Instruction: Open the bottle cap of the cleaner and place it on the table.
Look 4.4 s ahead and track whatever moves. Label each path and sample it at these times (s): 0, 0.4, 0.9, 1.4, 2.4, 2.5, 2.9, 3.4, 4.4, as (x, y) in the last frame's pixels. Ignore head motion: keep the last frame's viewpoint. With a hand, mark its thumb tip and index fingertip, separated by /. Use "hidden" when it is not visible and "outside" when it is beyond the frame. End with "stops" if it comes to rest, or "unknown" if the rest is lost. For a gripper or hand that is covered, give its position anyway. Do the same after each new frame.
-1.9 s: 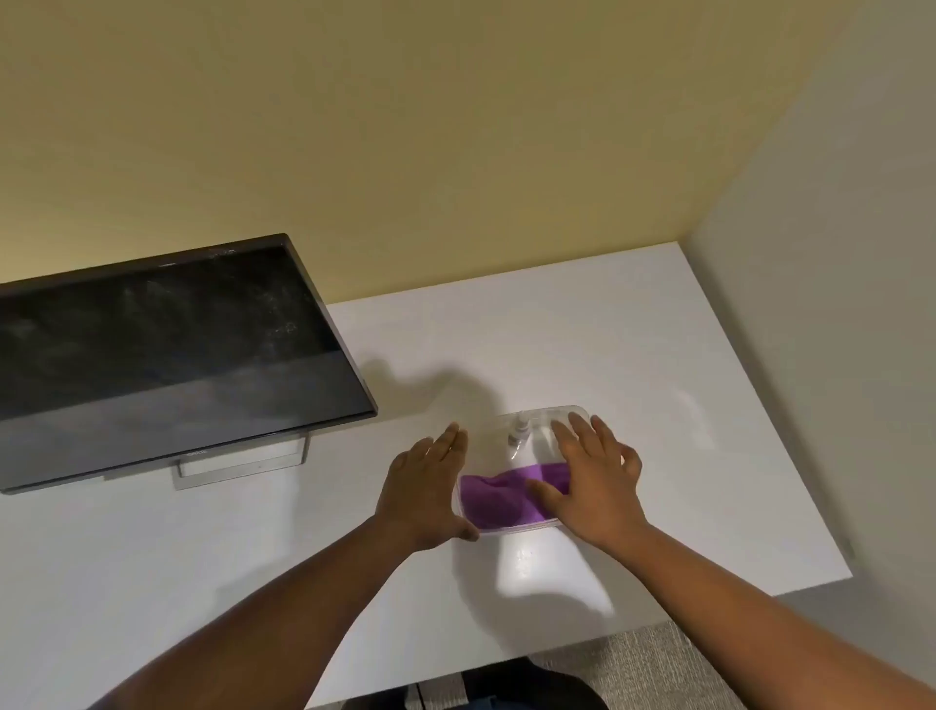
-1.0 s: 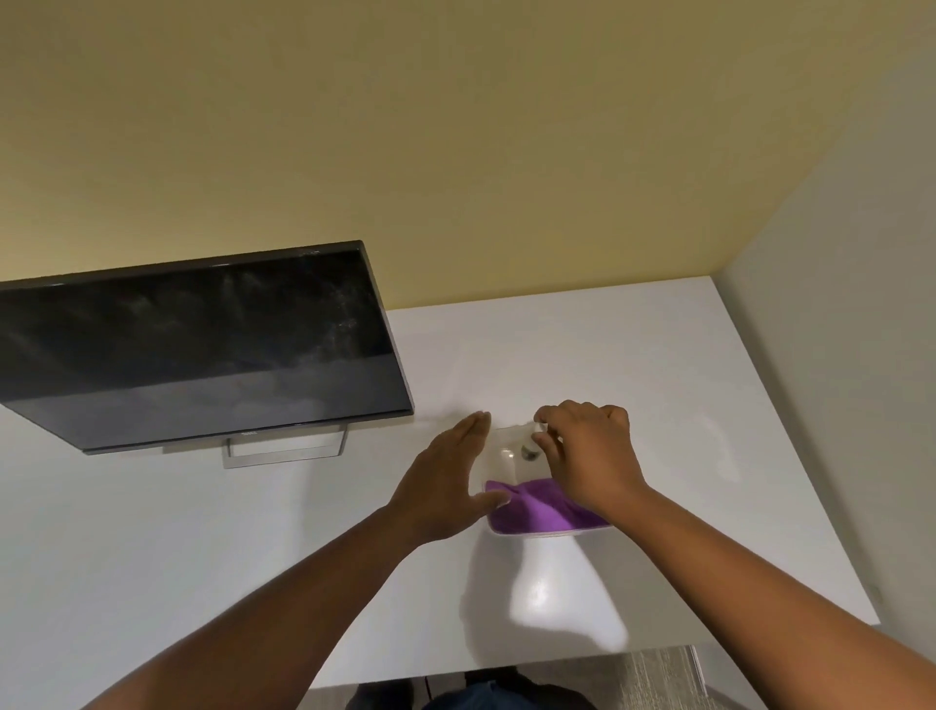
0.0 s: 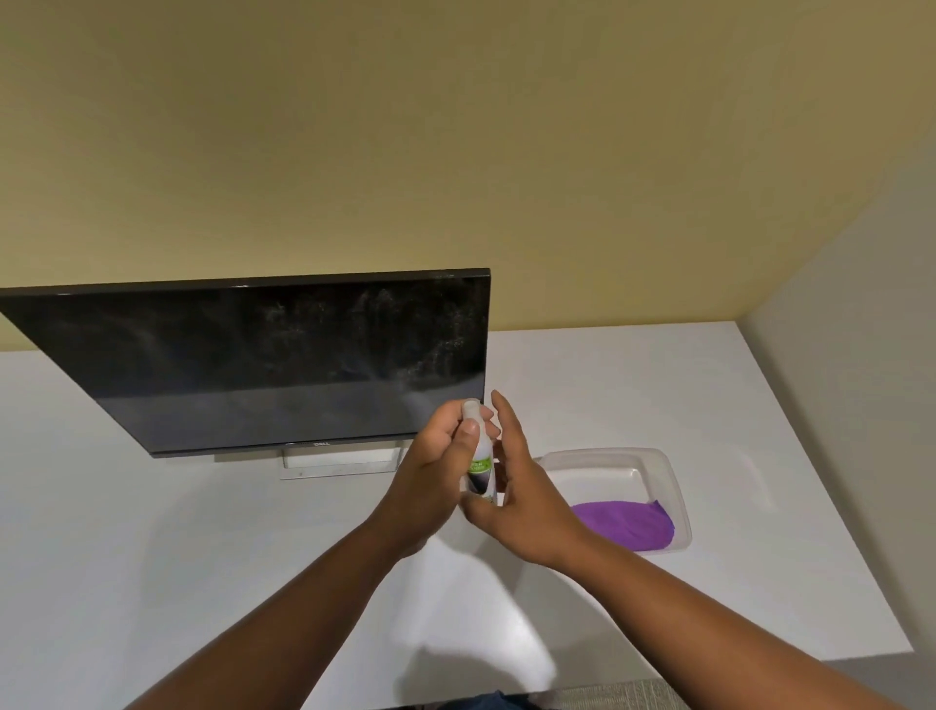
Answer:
small white spray bottle with green label: (478, 455) (453, 464) (444, 476) (447, 486) (505, 486) (511, 485) stops
small clear bottle cap: (471, 408) (439, 415) (433, 424) (435, 441) (438, 471) (443, 477) (454, 492) (464, 493) (465, 491)
left hand: (470, 415)/(487, 411) (427, 409)/(458, 422) (419, 413)/(448, 432) (421, 425)/(452, 435) (448, 473)/(451, 463) (451, 481)/(455, 471) (454, 496)/(457, 482) (461, 492)/(465, 482) (465, 506)/(457, 477)
right hand: (460, 500)/(488, 397) (425, 508)/(460, 406) (408, 512)/(438, 427) (413, 518)/(441, 437) (491, 498)/(497, 469) (499, 497)/(506, 467) (517, 489)/(509, 475) (518, 486)/(509, 477) (518, 487)/(509, 455)

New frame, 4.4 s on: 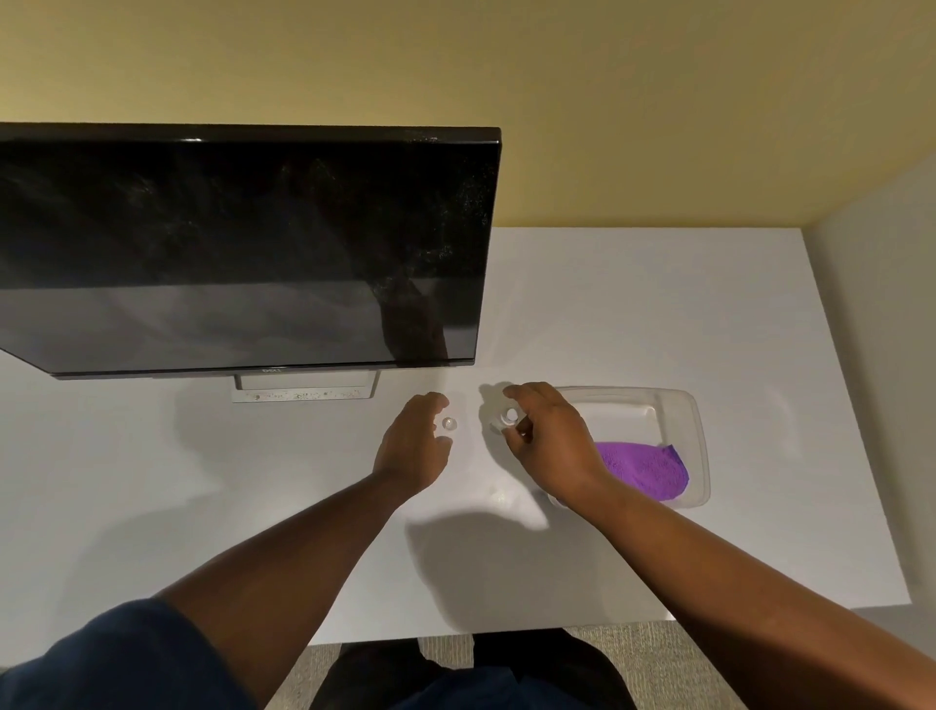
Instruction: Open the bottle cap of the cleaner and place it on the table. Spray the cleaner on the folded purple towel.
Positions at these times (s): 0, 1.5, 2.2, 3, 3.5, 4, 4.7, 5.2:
folded purple towel: (641, 470) (603, 479) (606, 477) (616, 467) (617, 492) (359, 558) (234, 537) (203, 574)
left hand: (450, 443)/(442, 409) (587, 508)/(593, 388) (587, 507)/(592, 388) (615, 506)/(611, 378) (529, 418)/(539, 397) (374, 458)/(391, 430) (201, 437)/(240, 413) (185, 483)/(246, 450)
right hand: (514, 430)/(507, 392) (630, 480)/(605, 455) (630, 475)/(616, 465) (639, 466)/(624, 457) (626, 502)/(605, 470) (383, 493)/(346, 482) (270, 503)/(290, 468) (254, 524)/(272, 472)

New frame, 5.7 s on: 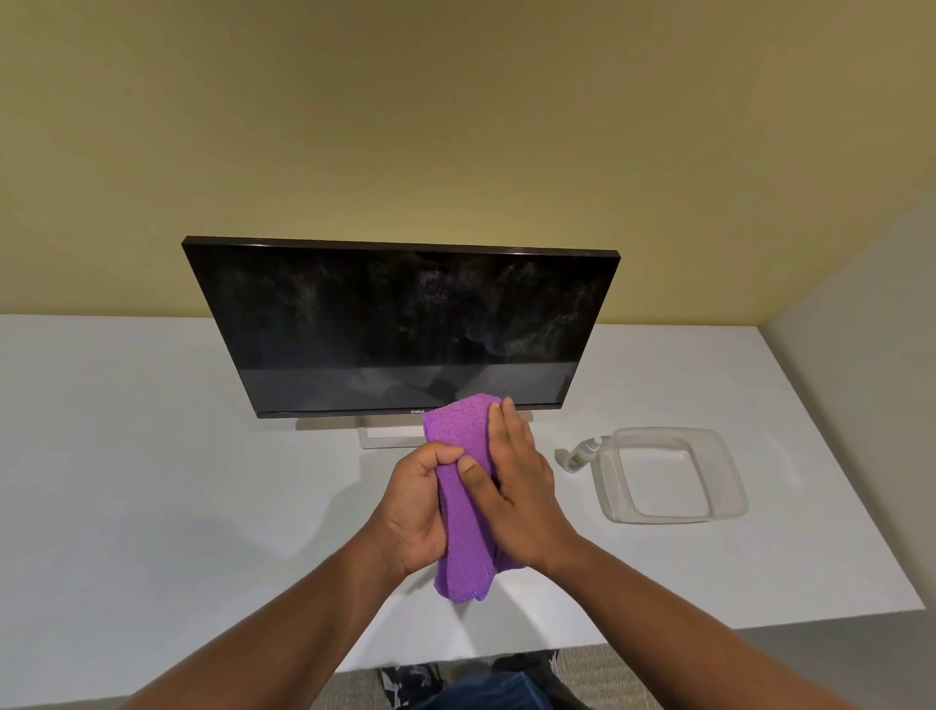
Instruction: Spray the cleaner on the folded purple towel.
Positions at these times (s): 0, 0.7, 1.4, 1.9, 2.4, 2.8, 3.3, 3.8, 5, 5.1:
small white spray bottle with green label: (582, 454) (582, 454) (586, 453) (590, 444) (604, 439) (556, 443) (486, 469) (463, 503) (458, 528) (473, 522)
folded purple towel: (465, 498) (461, 502) (483, 484) (494, 486) (480, 477) (448, 468) (400, 477) (393, 485) (389, 492) (401, 490)
left hand: (466, 449)/(494, 447) (453, 440)/(472, 443) (455, 436)/(475, 445) (465, 436)/(476, 440) (437, 429)/(461, 433) (407, 418)/(425, 417) (353, 419)/(388, 419) (343, 420)/(385, 421) (340, 425)/(380, 425) (351, 424)/(390, 424)
right hand: (467, 457)/(492, 399) (460, 520)/(465, 452) (591, 456)/(598, 448) (608, 430)/(605, 428) (620, 388)/(606, 368) (541, 428)/(545, 363) (454, 503)/(452, 418) (434, 517)/(420, 453) (435, 553)/(415, 488) (447, 544)/(440, 471)

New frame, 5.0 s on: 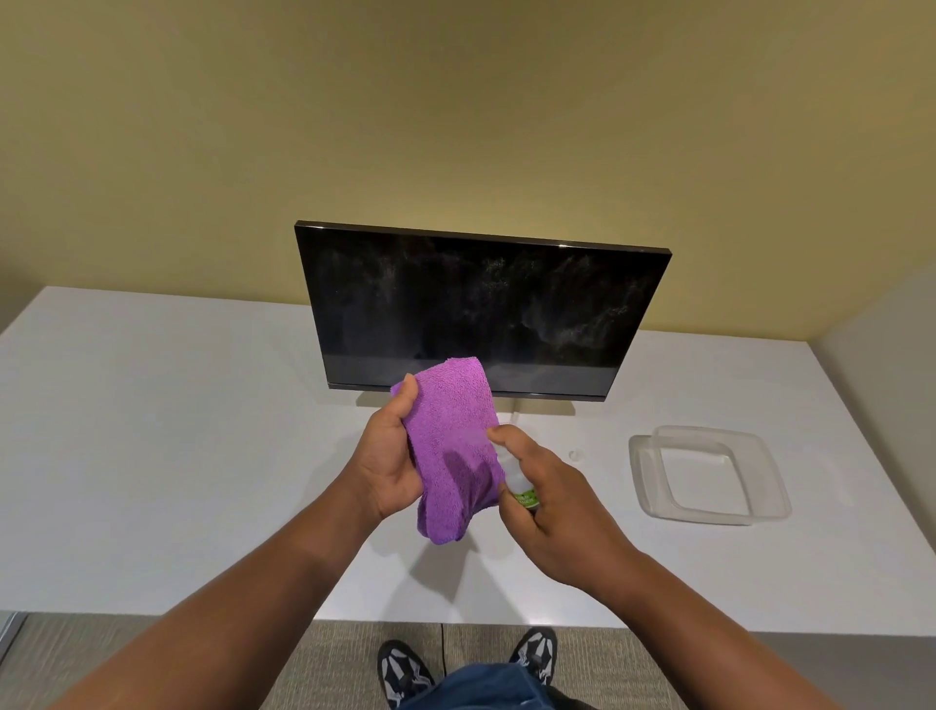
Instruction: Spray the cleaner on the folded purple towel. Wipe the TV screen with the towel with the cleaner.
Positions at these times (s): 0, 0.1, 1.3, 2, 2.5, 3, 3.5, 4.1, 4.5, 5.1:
small white spray bottle with green label: (515, 476) (529, 471) (635, 445) (625, 447) stops
folded purple towel: (452, 447) (462, 447) (540, 428) (534, 428) (520, 432) (425, 451) (285, 457) (282, 380) (290, 358) (259, 382)
left hand: (415, 383)/(446, 390) (424, 383)/(454, 390) (497, 373)/(523, 383) (485, 377)/(513, 381) (463, 371)/(501, 381) (375, 359)/(402, 373) (240, 406)/(277, 390) (244, 337)/(273, 325) (250, 330)/(253, 299) (244, 366)/(283, 332)
right hand: (497, 489)/(484, 430) (508, 482)/(506, 418) (633, 447)/(637, 447) (622, 447)/(637, 426) (583, 391)/(567, 376) (434, 394)/(422, 392) (303, 367)/(296, 373) (335, 293)/(264, 325) (349, 289)/(291, 303) (328, 324)/(271, 322)

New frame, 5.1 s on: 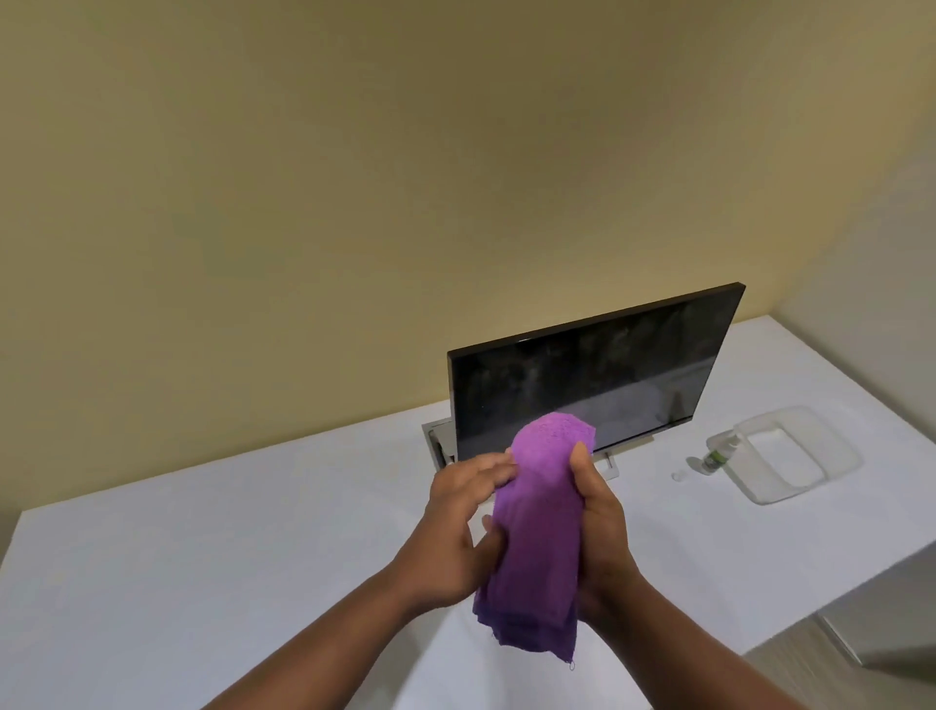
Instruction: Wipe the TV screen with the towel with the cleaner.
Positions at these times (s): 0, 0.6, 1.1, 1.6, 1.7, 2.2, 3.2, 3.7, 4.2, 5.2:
folded purple towel: (537, 534) (500, 473) (515, 379) (503, 386) (499, 400) (490, 407) (472, 411) (475, 402) (485, 396) (478, 377)
left hand: (496, 523)/(521, 472) (444, 368)/(468, 345) (441, 362)/(468, 350) (435, 363)/(467, 349) (434, 363)/(466, 349) (435, 364)/(465, 348) (412, 379)/(461, 349) (413, 381)/(463, 349) (414, 382)/(461, 349) (426, 385)/(456, 319)
right hand: (577, 449)/(516, 467) (529, 415)/(536, 414) (496, 382)/(522, 351) (471, 391)/(495, 360) (472, 407)/(492, 375) (475, 421)/(487, 380) (464, 423)/(467, 392) (465, 415)/(468, 381) (481, 403)/(481, 373) (474, 391)/(470, 355)

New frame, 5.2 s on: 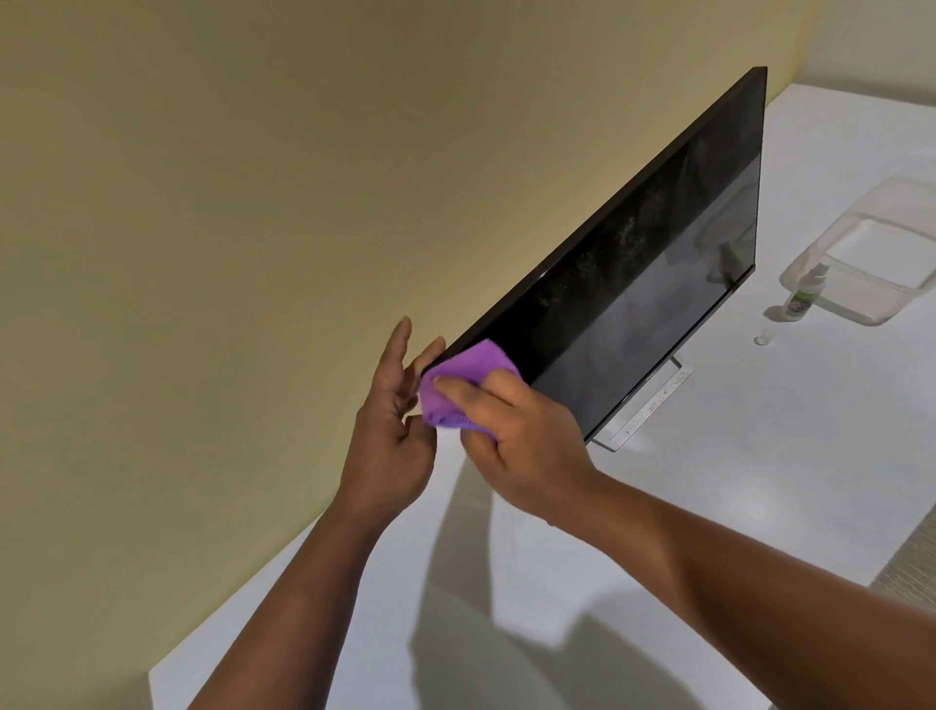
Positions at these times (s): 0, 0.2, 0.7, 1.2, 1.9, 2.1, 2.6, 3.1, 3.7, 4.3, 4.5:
folded purple towel: (472, 388) (504, 358) (521, 397) (548, 425) (498, 412) (529, 458) (524, 465) (517, 451) (527, 486) (538, 498) (539, 509)
left hand: (419, 424)/(411, 330) (411, 427)/(418, 328) (424, 415)/(447, 330) (460, 377)/(479, 323) (462, 387)/(487, 332) (463, 384)/(489, 333) (465, 385)/(487, 334) (474, 397)/(488, 323) (469, 361)/(490, 316) (481, 365)/(492, 316) (478, 366)/(491, 313)
right hand: (476, 410)/(450, 364) (492, 393)/(475, 340) (504, 403)/(513, 348) (535, 453)/(528, 400) (502, 451)/(488, 430) (525, 481)/(504, 457) (525, 490)/(505, 477) (520, 478)/(508, 471) (531, 512)/(523, 505) (533, 504)/(533, 484) (534, 496)/(543, 484)

